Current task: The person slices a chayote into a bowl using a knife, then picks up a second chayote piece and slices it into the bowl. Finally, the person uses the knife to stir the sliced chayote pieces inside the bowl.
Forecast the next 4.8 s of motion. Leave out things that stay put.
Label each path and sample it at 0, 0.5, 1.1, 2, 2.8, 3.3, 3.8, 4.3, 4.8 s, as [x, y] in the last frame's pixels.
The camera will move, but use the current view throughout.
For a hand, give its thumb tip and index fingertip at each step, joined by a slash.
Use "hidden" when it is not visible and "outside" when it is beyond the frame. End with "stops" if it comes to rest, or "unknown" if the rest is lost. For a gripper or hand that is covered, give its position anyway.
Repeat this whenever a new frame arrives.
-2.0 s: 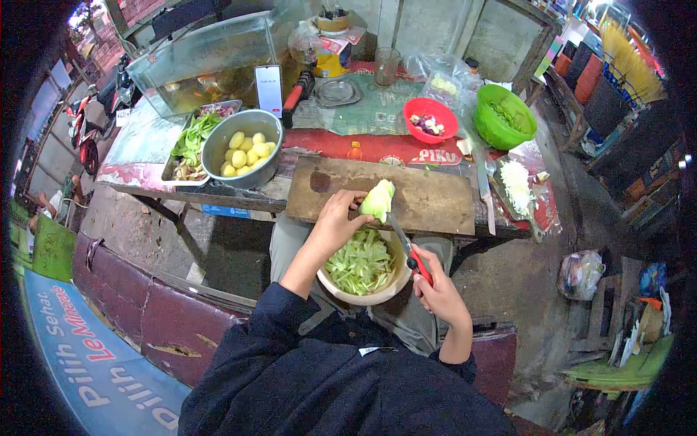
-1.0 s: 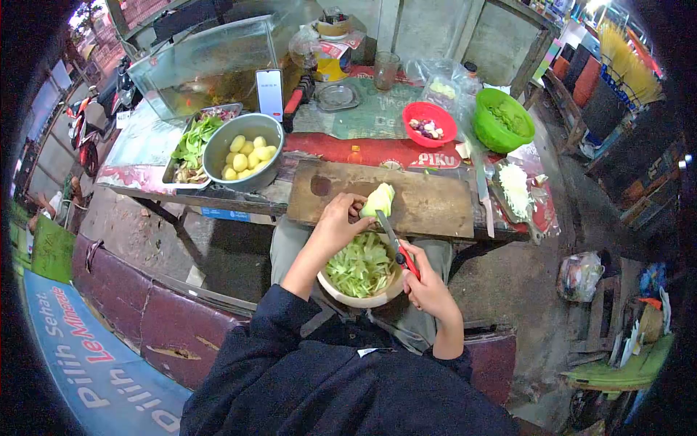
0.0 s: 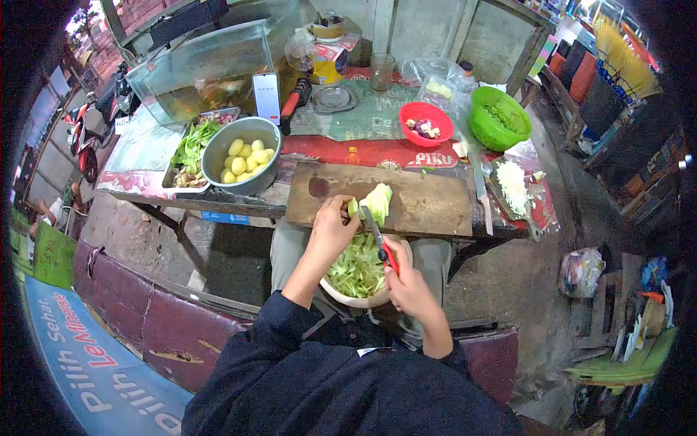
red-handled knife: [381, 244] [375, 246] [372, 246] [363, 241] [363, 241] [362, 243] [360, 245] [354, 241] [376, 272]
green chayote slice: [353, 207] [352, 209] [340, 208] [342, 214] stops
left hand: [356, 214]/[351, 198] [354, 214]/[349, 201] [331, 214]/[338, 199] [335, 208]/[334, 203] [337, 211]/[335, 207] [335, 209]/[331, 207] [332, 210]/[330, 207] [332, 211]/[330, 210] [335, 208]/[337, 198]
right hand: [388, 270]/[389, 240] [380, 268]/[383, 238] [379, 269]/[380, 239] [370, 263]/[365, 232] [371, 264]/[369, 238] [370, 264]/[368, 239] [368, 266]/[366, 240] [361, 263]/[359, 235] [389, 291]/[383, 263]

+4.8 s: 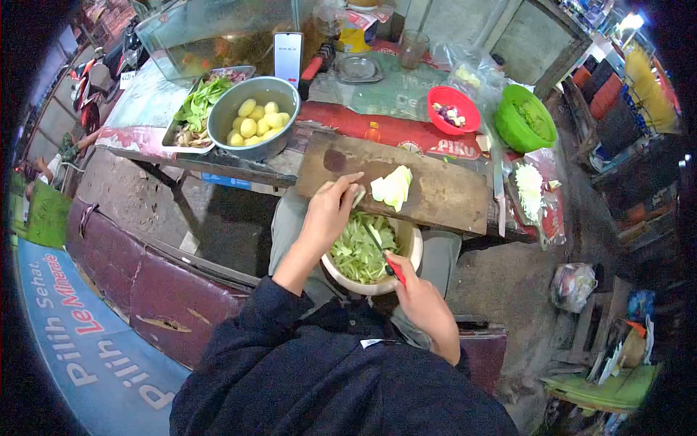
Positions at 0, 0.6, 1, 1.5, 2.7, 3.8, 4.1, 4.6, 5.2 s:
red-handled knife: [387, 259] [421, 283] [422, 285] [421, 278] [371, 219] [365, 212] [370, 222] [362, 212] [362, 213]
green chayote slice: hidden hidden [388, 188] [380, 186] [355, 189] stops
left hand: [351, 186]/[355, 175] [382, 201]/[384, 166] [393, 205]/[388, 172] [384, 202]/[380, 173] [348, 183]/[346, 177] [352, 182]/[346, 183] [350, 180]/[344, 179] stops
right hand: [397, 281]/[395, 252] [431, 290]/[424, 275] [432, 296]/[423, 281] [431, 291]/[424, 271] [372, 243]/[379, 210] [374, 247]/[371, 205] [374, 249]/[378, 213] [368, 239]/[368, 205] [368, 243]/[369, 208]

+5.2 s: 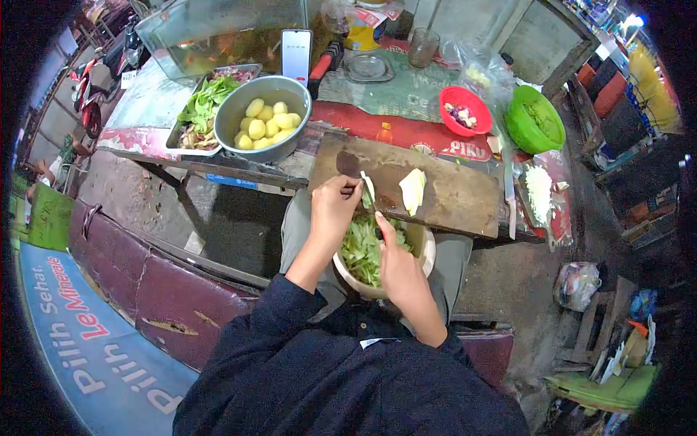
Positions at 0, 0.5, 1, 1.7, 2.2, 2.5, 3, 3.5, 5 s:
red-handled knife: [377, 218] [384, 226] [374, 221] [404, 262] [438, 265] [423, 279] [452, 279] [445, 279] [438, 275]
left hand: [360, 184]/[356, 181] [357, 183]/[354, 182] [360, 185]/[357, 183] [365, 179]/[365, 174] [391, 203]/[392, 197] [419, 265]/[406, 225] [414, 207]/[413, 164] [416, 211]/[413, 169] [414, 201]/[415, 170]
right hand: [383, 248]/[383, 212] [387, 254]/[391, 223] [381, 250]/[382, 212] [411, 288]/[411, 255] [442, 291]/[444, 260] [438, 302]/[436, 280] [463, 305]/[464, 283] [455, 301]/[455, 278] [452, 300]/[451, 276]

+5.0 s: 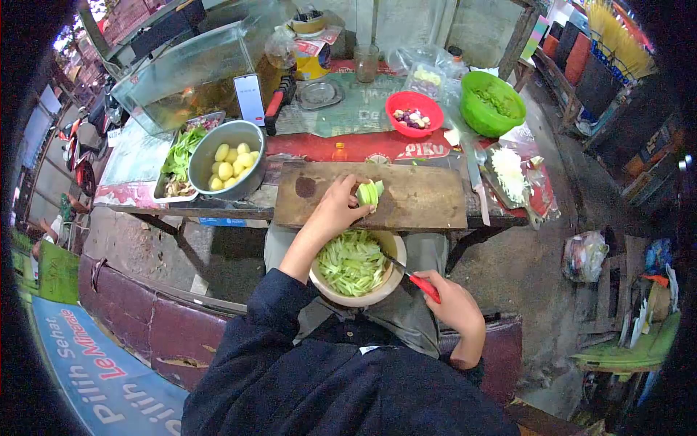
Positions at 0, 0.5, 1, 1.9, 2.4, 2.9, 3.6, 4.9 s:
red-handled knife: [409, 276] [412, 275] [413, 273] [382, 245] [391, 249] [361, 226] [352, 220] [350, 226]
green chayote slice: [363, 194] [357, 189] [345, 190] [337, 206] stops
left hand: [370, 209]/[366, 180] [363, 201]/[360, 176] [341, 196]/[334, 172] [338, 208]/[335, 180] [335, 207]/[327, 187] [336, 205]/[334, 194] [335, 204]/[337, 192] [335, 201]/[332, 198]
right hand: [429, 298]/[422, 274] [428, 296]/[423, 272] [429, 295]/[425, 271] [388, 264]/[385, 243] [397, 268]/[394, 248] [367, 249]/[367, 221] [361, 249]/[355, 212] [358, 253]/[355, 218]

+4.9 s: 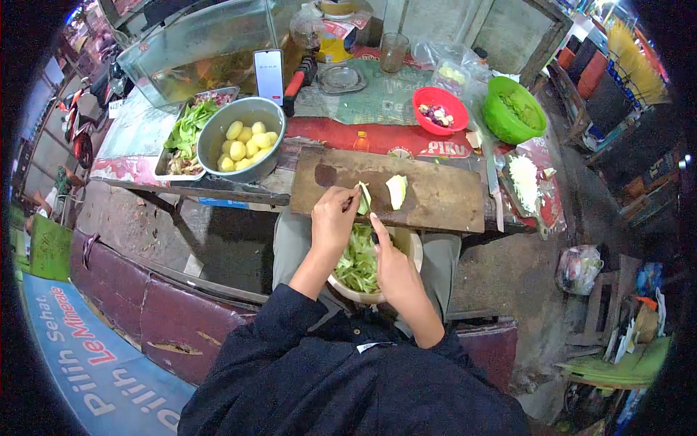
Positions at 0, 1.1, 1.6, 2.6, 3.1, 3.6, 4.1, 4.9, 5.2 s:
red-handled knife: [372, 221] [372, 231] [367, 226] [368, 229] [366, 234] [389, 268] [431, 267] [443, 263] [446, 261]
green chayote slice: [363, 199] [360, 202] [361, 199] [358, 205] [360, 207] [367, 213] hidden hidden hidden
left hand: [358, 194]/[355, 190] [357, 195]/[352, 194] [356, 200]/[352, 195] [354, 202]/[350, 198] [352, 205]/[349, 203] [356, 198]/[359, 196] [385, 193]/[383, 192] [391, 221]/[390, 212] [403, 207]/[400, 177]
right hand: [378, 250]/[378, 213] [375, 259]/[377, 225] [372, 253]/[373, 219] [371, 253]/[373, 219] [371, 264]/[372, 226] [403, 292]/[398, 257] [435, 293]/[435, 259] [444, 286]/[447, 253] [447, 286]/[450, 253]

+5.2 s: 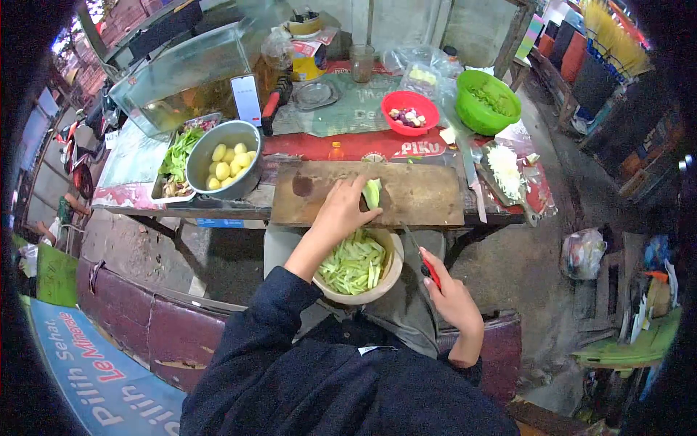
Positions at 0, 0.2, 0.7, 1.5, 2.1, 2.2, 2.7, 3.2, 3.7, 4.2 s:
red-handled knife: [423, 256] [421, 257] [393, 235] [394, 234] [389, 237] [386, 238] [369, 236] [360, 233] [358, 230] [354, 229]
green chayote slice: hidden [368, 197] [367, 197] [365, 197] [333, 209] [329, 213] [344, 208] [345, 211] stops
left hand: [377, 208]/[370, 179] [373, 212]/[367, 183] [370, 211]/[364, 184] [370, 212]/[365, 182] [338, 223]/[333, 194] [332, 226]/[327, 199] [348, 213]/[336, 205] [341, 204]/[339, 200] stops
right hand: [427, 280]/[426, 247] [424, 282]/[424, 249] [398, 259]/[397, 226] [400, 259]/[399, 228] [395, 258]/[393, 225] [392, 259]/[391, 226] [373, 259]/[372, 227] [366, 257]/[363, 226] [362, 251]/[362, 222] [359, 253]/[359, 222]

